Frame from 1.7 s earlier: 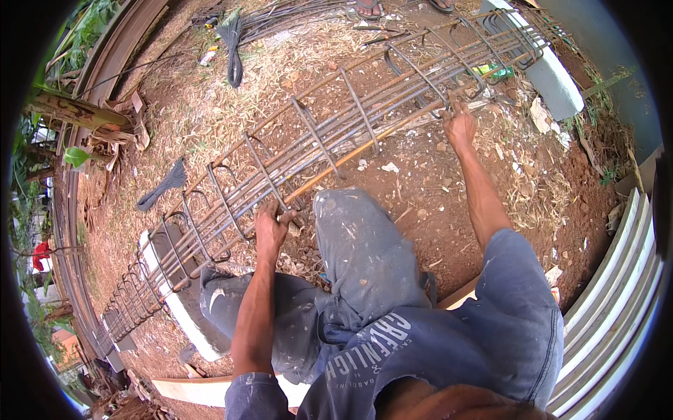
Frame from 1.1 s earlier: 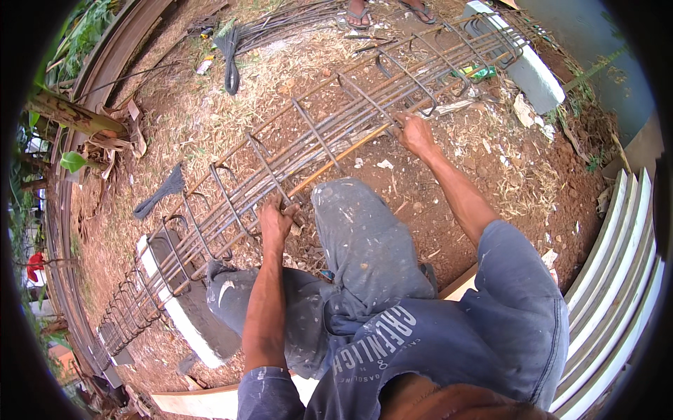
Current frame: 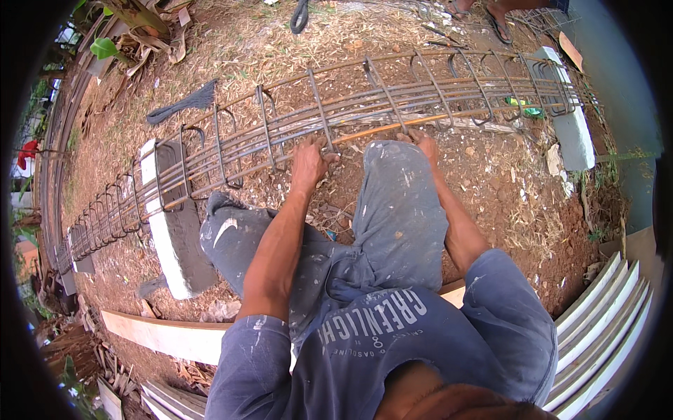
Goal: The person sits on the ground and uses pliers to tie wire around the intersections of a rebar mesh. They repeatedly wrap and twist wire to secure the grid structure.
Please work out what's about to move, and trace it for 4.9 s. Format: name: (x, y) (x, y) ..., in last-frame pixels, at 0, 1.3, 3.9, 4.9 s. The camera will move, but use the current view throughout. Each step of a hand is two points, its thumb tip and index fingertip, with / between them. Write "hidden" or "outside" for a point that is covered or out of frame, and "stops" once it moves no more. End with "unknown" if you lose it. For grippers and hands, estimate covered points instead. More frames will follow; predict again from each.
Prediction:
left hand: (337, 157)/(324, 140) (328, 152)/(317, 144) (295, 184)/(273, 166) (301, 177)/(289, 161)
right hand: (400, 135)/(408, 131) (388, 138)/(402, 123) (552, 113)/(549, 111) (549, 114)/(545, 113)

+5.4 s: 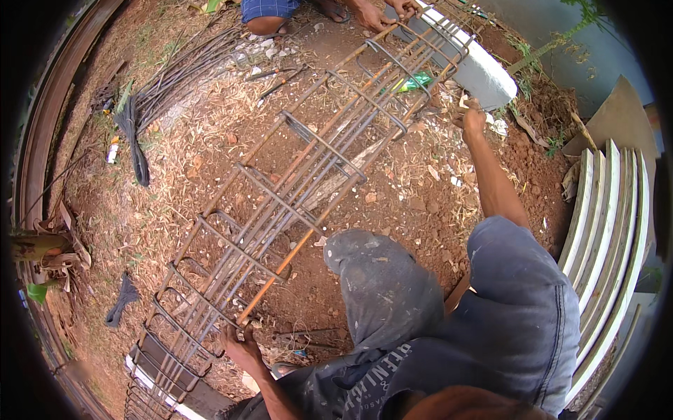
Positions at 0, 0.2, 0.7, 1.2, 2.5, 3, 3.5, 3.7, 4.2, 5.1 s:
left hand: (249, 330)/(229, 327) (254, 328)/(233, 320) (261, 318)/(243, 306) (265, 300)/(250, 291) (251, 312)/(237, 304) (250, 313)/(231, 304) (251, 314)/(230, 299) (251, 312)/(232, 299) (240, 315)/(239, 305) (227, 317)/(223, 313)
right hand: (475, 97)/(461, 101) (494, 113)/(481, 115) (579, 209)/(535, 167) (489, 315)/(437, 307) (248, 292)/(243, 287) (247, 301)/(236, 295) (249, 299)/(246, 292) (248, 300)/(245, 296) (243, 315)/(245, 301) (243, 313)/(249, 306)

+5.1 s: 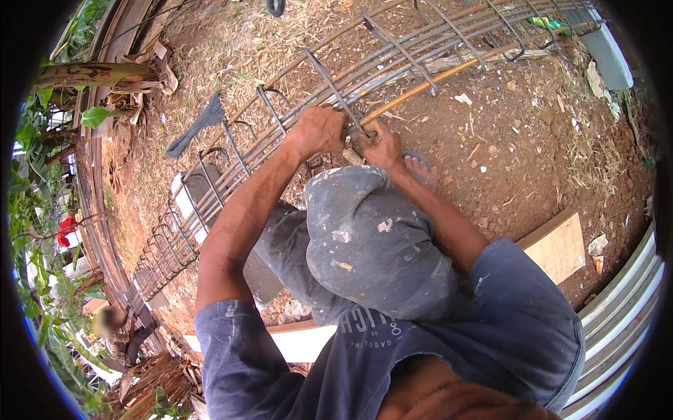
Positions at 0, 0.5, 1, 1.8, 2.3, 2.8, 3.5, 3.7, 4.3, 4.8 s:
metal pliers: (370, 216) (370, 216) (370, 216) (370, 216) (370, 216) (357, 195) (361, 142) (386, 155) (395, 109) (385, 112)
thin tie wire piece: (354, 133) (360, 129) (367, 132) (369, 136) (376, 127) (376, 129) (369, 119) (378, 120) stops
left hand: (335, 134)/(330, 130) (350, 129)/(351, 126) (359, 126)/(356, 126) (362, 135)/(357, 123) (382, 131)/(360, 117) (380, 135)/(362, 121) (369, 132)/(361, 121) (370, 133)/(368, 119) (370, 128)/(365, 115) (374, 133)/(369, 122)
right hand: (355, 136)/(364, 132) (356, 132)/(361, 134) (374, 150)/(375, 149) (387, 144)/(386, 146) (409, 192)/(409, 183) (380, 204)/(383, 183) (384, 85)/(400, 98) (431, 146)/(439, 143) (461, 106)/(453, 87) (449, 104)/(437, 84)

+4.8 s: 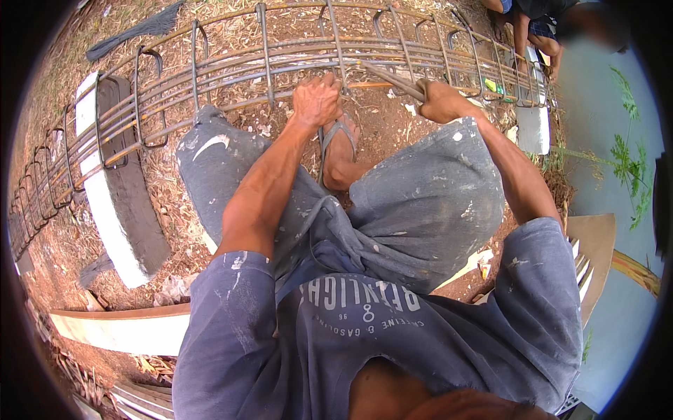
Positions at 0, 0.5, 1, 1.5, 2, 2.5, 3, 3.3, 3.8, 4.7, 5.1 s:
metal pliers: (395, 81) (391, 81) (385, 83) (386, 82) (389, 87) (374, 96) (350, 109) (354, 122) (335, 128) (398, 133) (388, 128)
left hand: (335, 98)/(333, 87) (334, 93)/(335, 82) (339, 91)/(340, 78) (346, 89)/(340, 75) (339, 94)/(338, 79) (338, 92)/(337, 79) (332, 94)/(333, 81) (334, 96)/(337, 82) (326, 95)/(330, 81) (379, 128)/(377, 125) (384, 132)/(406, 118)
right hand: (423, 102)/(416, 84) (425, 100)/(416, 90) (430, 97)/(398, 70) (430, 84)/(420, 77) (422, 116)/(413, 88) (401, 122)/(402, 120) (378, 169)/(376, 162) (355, 158)/(363, 148) (336, 151)/(346, 136) (396, 153)/(403, 141) (390, 151)/(387, 162)

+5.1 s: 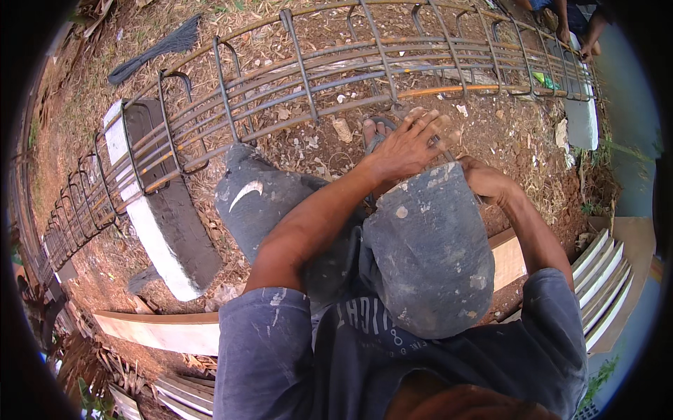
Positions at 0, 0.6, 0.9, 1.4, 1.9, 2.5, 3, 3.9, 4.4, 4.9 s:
metal pliers: (440, 146) (462, 132) (457, 140) (467, 131) (432, 122) (484, 158) (520, 190) (500, 144) (506, 144) (524, 137)
left hand: (435, 151)/(458, 135) (454, 143)/(459, 127) (455, 139)/(458, 126) (467, 123)/(472, 107) (456, 160)/(467, 154) (450, 127)/(449, 119) (433, 165)/(433, 164) (432, 126)/(431, 131) (448, 99)/(450, 72) (446, 98)/(444, 77)
right hand: (442, 171)/(439, 181) (466, 156)/(475, 124) (464, 156)/(467, 139) (489, 121)/(486, 100) (467, 177)/(456, 174) (445, 211)/(450, 184) (464, 171)/(450, 165) (444, 138)/(455, 127) (450, 143)/(444, 137) (432, 92)/(428, 85)

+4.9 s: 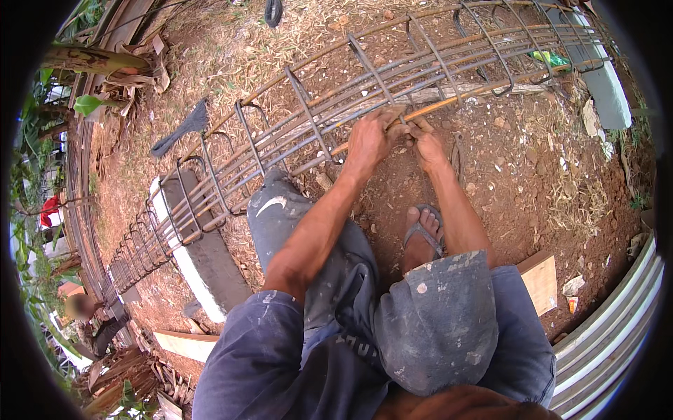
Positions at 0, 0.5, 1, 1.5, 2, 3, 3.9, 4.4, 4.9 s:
metal pliers: (456, 157) (456, 157) (456, 157) (456, 157) (456, 157) (456, 157) (456, 157) (455, 165) (436, 172)
thin tie wire piece: (405, 124) (399, 129) (400, 131) (392, 125) (388, 130) (400, 134) (394, 145) (396, 135) (406, 133)
left hand: (406, 131)/(400, 108) (401, 134)/(393, 106) (399, 135)/(393, 110) (388, 133)/(396, 120) (377, 128)/(375, 123) (381, 140)/(382, 135) (395, 132)/(390, 127) (398, 140)/(383, 126) (400, 133)/(394, 121)
right hand: (408, 124)/(403, 117) (400, 121)/(393, 110) (398, 127)/(396, 124) (393, 130)/(398, 128) (390, 129)/(393, 128) (398, 133)/(397, 136) (407, 151)/(401, 160) (443, 186)/(464, 166) (452, 195)/(455, 177)

